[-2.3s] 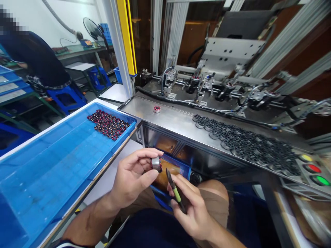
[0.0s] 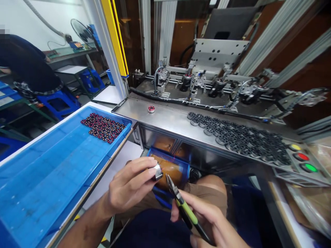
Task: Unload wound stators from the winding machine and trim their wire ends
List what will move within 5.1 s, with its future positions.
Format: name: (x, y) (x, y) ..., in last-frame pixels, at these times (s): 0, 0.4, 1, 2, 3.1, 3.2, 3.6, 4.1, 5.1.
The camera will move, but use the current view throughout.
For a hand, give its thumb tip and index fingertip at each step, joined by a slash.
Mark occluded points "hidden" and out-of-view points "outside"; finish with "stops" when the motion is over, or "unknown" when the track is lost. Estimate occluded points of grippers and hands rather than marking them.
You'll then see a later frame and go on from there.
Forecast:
red-wound stator: (158, 172) (156, 173) (158, 173) (100, 167) (86, 130) (84, 130) hidden hidden hidden
red-wound stator: (151, 109) (151, 109) (151, 109) (151, 109) (151, 109) (151, 109) (151, 109) (146, 107) (173, 173)
green-handled wire cutters: (184, 206) (180, 202) (180, 200) (180, 165) (168, 112) (168, 112) (167, 113) (166, 115) (171, 118)
left hand: (154, 178)/(159, 172) (155, 178)/(157, 175) (156, 179)/(159, 175) (98, 172)/(87, 158) (89, 127)/(86, 125) (88, 125)/(85, 123) (139, 106)/(139, 104) (153, 110)/(145, 102) (175, 184)/(167, 150)
right hand: (197, 236)/(181, 192) (193, 234)/(179, 191) (186, 228)/(174, 186) (181, 167)/(174, 148) (166, 116)/(170, 110) (166, 116)/(169, 110) (166, 118)/(169, 113) (165, 118)/(168, 114) (210, 207)/(210, 207)

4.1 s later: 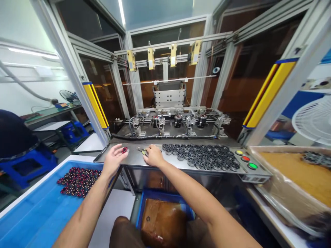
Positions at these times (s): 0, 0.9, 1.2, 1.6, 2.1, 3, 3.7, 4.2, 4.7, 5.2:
red-wound stator: (124, 149) (143, 203) (144, 199) (143, 200) (147, 209) (146, 204) (148, 212) (148, 214) (139, 206) (141, 214)
left hand: (129, 151)/(123, 145) (147, 214)/(133, 183) (147, 208)/(136, 185) (144, 214)/(132, 182) (154, 224)/(139, 185) (148, 218)/(142, 188) (153, 221)/(146, 198) (151, 224)/(146, 203) (147, 217)/(139, 195) (148, 225)/(141, 200)
right hand: (142, 155)/(145, 150) (168, 220)/(175, 224) (150, 232)/(151, 224) (156, 239)/(151, 235) (154, 211)/(163, 225) (158, 199)/(161, 209) (155, 206)/(158, 212) (155, 211)/(157, 204) (152, 213)/(151, 212) (152, 210)/(150, 216)

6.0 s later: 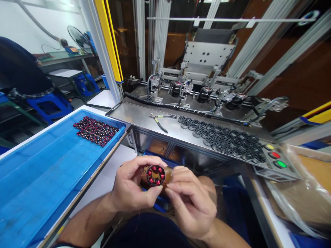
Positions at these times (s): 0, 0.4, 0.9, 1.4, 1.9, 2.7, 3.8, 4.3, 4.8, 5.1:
red-wound stator: (156, 175) (158, 180) (163, 183) (161, 175) (157, 168) (159, 174) (165, 175) (166, 184) (163, 177) (166, 169)
left hand: (161, 186)/(162, 164) (165, 198)/(167, 170) (168, 204)/(170, 174) (169, 188)/(157, 165) (150, 179)/(161, 162) (155, 182)/(158, 170) (159, 178)/(165, 169) (157, 164)/(172, 182) (151, 154)/(168, 169) (161, 166)/(175, 168)
right hand: (170, 188)/(167, 189) (171, 201)/(169, 182) (171, 194)/(169, 198) (177, 176)/(172, 181) (171, 170)/(166, 176) (169, 175)/(166, 180) (174, 182)/(170, 174) (175, 174)/(172, 179) (176, 166)/(173, 174) (179, 165)/(176, 172)

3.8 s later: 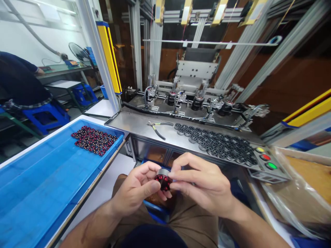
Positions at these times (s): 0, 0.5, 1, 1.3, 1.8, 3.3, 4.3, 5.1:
red-wound stator: (164, 180) (165, 187) (162, 181) (164, 173) (161, 183) (162, 167) (155, 163) (163, 179)
left hand: (159, 182)/(164, 175) (156, 169)/(171, 186) (150, 160)/(167, 174) (160, 171)/(173, 173) (156, 161)/(175, 196) (159, 175)/(163, 161) (154, 175)/(153, 161) (167, 195)/(167, 168)
right hand: (172, 186)/(169, 177) (173, 178)/(170, 182) (173, 170)/(171, 178) (176, 169)/(173, 175) (174, 171)/(172, 180) (176, 161)/(175, 169) (171, 170)/(158, 178) (172, 189)/(171, 172)

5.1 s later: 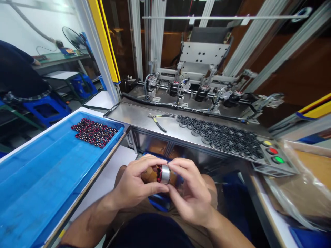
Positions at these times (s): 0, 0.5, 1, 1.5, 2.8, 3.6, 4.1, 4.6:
red-wound stator: (163, 174) (162, 170) (160, 170) (153, 167) (123, 161) (116, 156) (106, 156) (129, 151)
left hand: (168, 190)/(168, 163) (159, 176)/(167, 165) (160, 180)/(164, 164) (158, 178)/(157, 158) (126, 167)/(124, 155) (115, 150)/(119, 146) (103, 152)/(112, 146) (127, 151)/(130, 143)
right hand: (173, 184)/(172, 167) (170, 170)/(170, 175) (168, 183)/(170, 173) (165, 179)/(163, 171) (156, 129)/(156, 124) (160, 122)/(160, 121) unknown

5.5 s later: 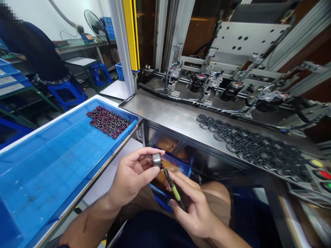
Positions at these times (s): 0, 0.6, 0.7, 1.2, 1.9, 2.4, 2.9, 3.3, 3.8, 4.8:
red-wound stator: (157, 161) (156, 164) (157, 165) (160, 169) (162, 174) (162, 172) (167, 176) (166, 176) (167, 176) (161, 173)
green-handled wire cutters: (174, 189) (176, 193) (175, 193) (177, 192) (182, 183) (200, 206) (192, 214) (190, 211) (191, 209) (196, 198)
left hand: (158, 168)/(159, 151) (154, 166)/(157, 158) (154, 166)/(158, 160) (158, 175)/(162, 166) (159, 182)/(164, 173) (161, 178)/(166, 171) (166, 186)/(171, 181) (165, 185)/(170, 179) (165, 184)/(170, 176) (159, 178)/(164, 175)
right hand: (174, 198)/(167, 172) (176, 199)/(169, 173) (175, 199)/(168, 173) (178, 199)/(171, 175) (181, 191)/(175, 168) (201, 220)/(189, 187) outside/(184, 198) (195, 244)/(181, 196) (194, 238)/(191, 193) (200, 217)/(189, 186)

